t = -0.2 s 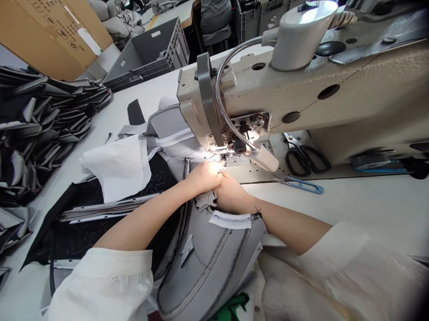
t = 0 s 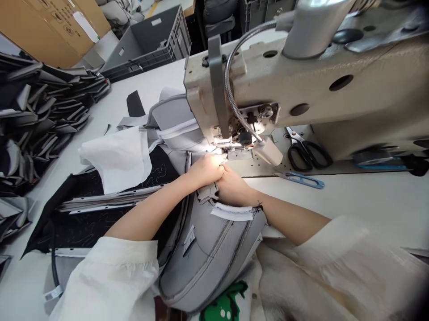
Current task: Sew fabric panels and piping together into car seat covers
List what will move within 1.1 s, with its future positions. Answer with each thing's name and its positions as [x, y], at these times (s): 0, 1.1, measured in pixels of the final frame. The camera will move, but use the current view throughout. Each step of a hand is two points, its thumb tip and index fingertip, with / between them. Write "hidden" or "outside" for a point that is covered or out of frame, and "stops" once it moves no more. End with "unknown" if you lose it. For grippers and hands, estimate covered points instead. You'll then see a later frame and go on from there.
grey and black car seat cover: [184, 210] [146, 216]
left hand: [217, 167]/[226, 163] [154, 167]/[158, 156]
right hand: [213, 191]/[214, 192] [161, 157]/[174, 128]

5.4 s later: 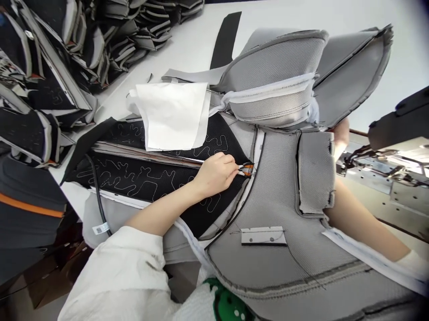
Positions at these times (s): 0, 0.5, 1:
grey and black car seat cover: [253, 183] [250, 172] [205, 173]
left hand: [240, 170]/[238, 172] [165, 161]/[158, 145] [146, 155]/[150, 151]

